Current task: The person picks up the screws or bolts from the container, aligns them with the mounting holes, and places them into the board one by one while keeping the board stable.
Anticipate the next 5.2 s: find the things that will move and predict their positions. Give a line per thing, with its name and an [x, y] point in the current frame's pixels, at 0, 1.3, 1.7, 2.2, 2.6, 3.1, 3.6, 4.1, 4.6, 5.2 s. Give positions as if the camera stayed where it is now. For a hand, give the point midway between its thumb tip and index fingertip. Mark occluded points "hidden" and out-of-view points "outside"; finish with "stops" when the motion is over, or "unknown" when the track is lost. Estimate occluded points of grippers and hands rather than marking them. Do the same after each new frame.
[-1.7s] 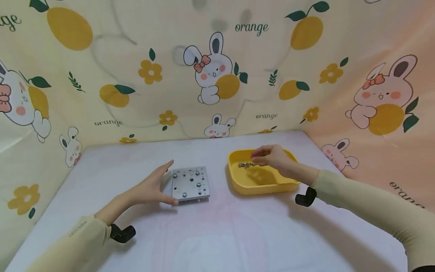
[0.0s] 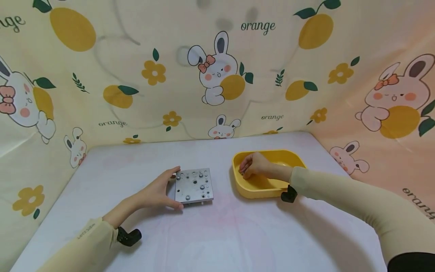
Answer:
large silver bolt: [241, 172] [235, 155] [200, 170] [193, 175] [194, 178] stops
right hand: [246, 174] [237, 153] [205, 166] [197, 170] [198, 173] [197, 176] [197, 179] [205, 171] [257, 153] [254, 162]

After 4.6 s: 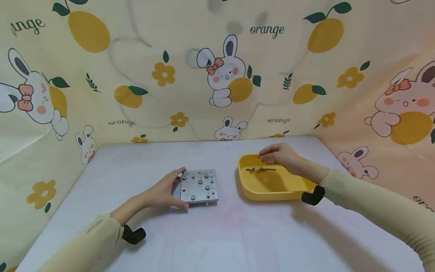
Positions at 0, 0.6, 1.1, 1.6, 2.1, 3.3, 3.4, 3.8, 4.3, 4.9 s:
slim silver screw: [260, 170] hidden hidden hidden hidden hidden hidden hidden hidden [239, 160]
right hand: [264, 156] [260, 164] [258, 167] [252, 172] [250, 181] [249, 185] [250, 184] [251, 184] [251, 181] [245, 156]

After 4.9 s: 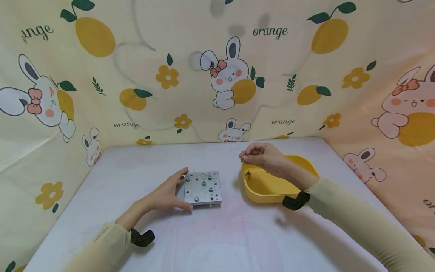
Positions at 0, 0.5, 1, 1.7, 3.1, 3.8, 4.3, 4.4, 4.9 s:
slim silver screw: [243, 162] [212, 172] [195, 176] [187, 185] [186, 188] stops
right hand: [248, 158] [217, 167] [199, 172] [190, 179] [189, 185] stops

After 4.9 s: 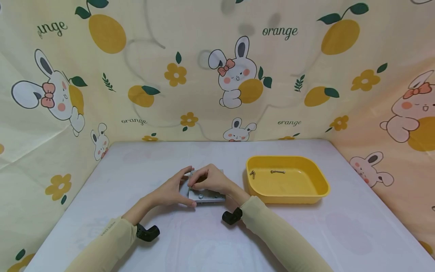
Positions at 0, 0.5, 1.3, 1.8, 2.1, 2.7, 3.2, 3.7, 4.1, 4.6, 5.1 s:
small silver screw: [254, 174] [254, 174] [254, 174] [254, 174] [254, 172] [254, 169] [254, 167] [238, 161] [209, 167] [205, 169] [202, 172]
right hand: [194, 185] [196, 185] [259, 157] [261, 169] [258, 172] [253, 178] [257, 164] [244, 157] [215, 162] [210, 164] [207, 168]

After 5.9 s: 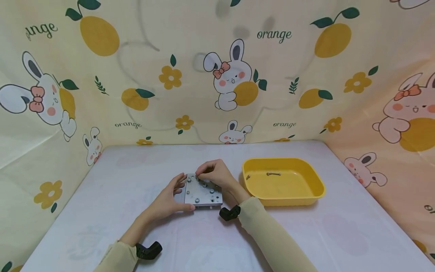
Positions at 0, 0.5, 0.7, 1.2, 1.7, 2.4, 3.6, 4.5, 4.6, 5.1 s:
right hand: [201, 174] [202, 175] [201, 175] [202, 175] [202, 173] [236, 155] [252, 175] [250, 180] stops

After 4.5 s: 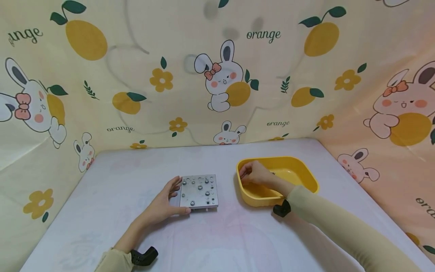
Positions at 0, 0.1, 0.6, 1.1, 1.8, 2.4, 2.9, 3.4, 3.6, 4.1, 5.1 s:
short silver bolt: hidden hidden hidden hidden [222, 171] [208, 191] [207, 198] stops
right hand: [245, 180] [245, 180] [245, 180] [245, 174] [226, 167] [213, 186] [209, 195] [211, 196] [211, 198] [211, 198] [232, 175]

